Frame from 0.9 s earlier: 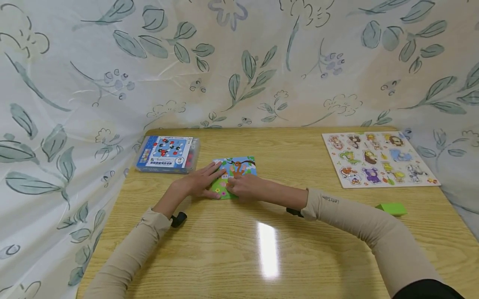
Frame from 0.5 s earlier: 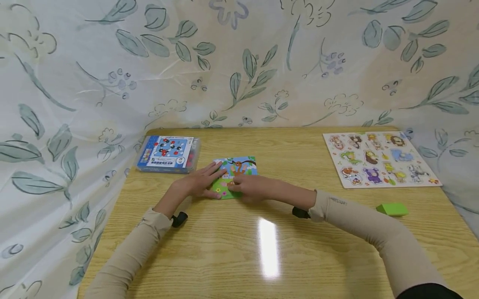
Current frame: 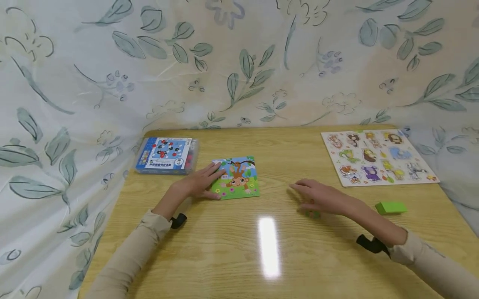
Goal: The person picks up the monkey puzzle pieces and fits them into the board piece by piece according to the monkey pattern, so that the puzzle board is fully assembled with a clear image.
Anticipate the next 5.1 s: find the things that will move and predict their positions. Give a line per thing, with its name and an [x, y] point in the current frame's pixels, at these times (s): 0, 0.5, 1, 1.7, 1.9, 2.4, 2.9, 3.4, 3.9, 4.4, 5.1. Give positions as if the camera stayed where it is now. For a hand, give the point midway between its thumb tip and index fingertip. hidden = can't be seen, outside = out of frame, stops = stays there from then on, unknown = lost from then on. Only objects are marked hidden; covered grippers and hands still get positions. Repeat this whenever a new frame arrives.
green corner jigsaw piece: hidden [313, 209] [312, 209] [310, 209] [299, 204] [257, 190] [249, 187] stops
right hand: [295, 197] [318, 206] [316, 212] [310, 210] [300, 206] [261, 192] [251, 187] stops

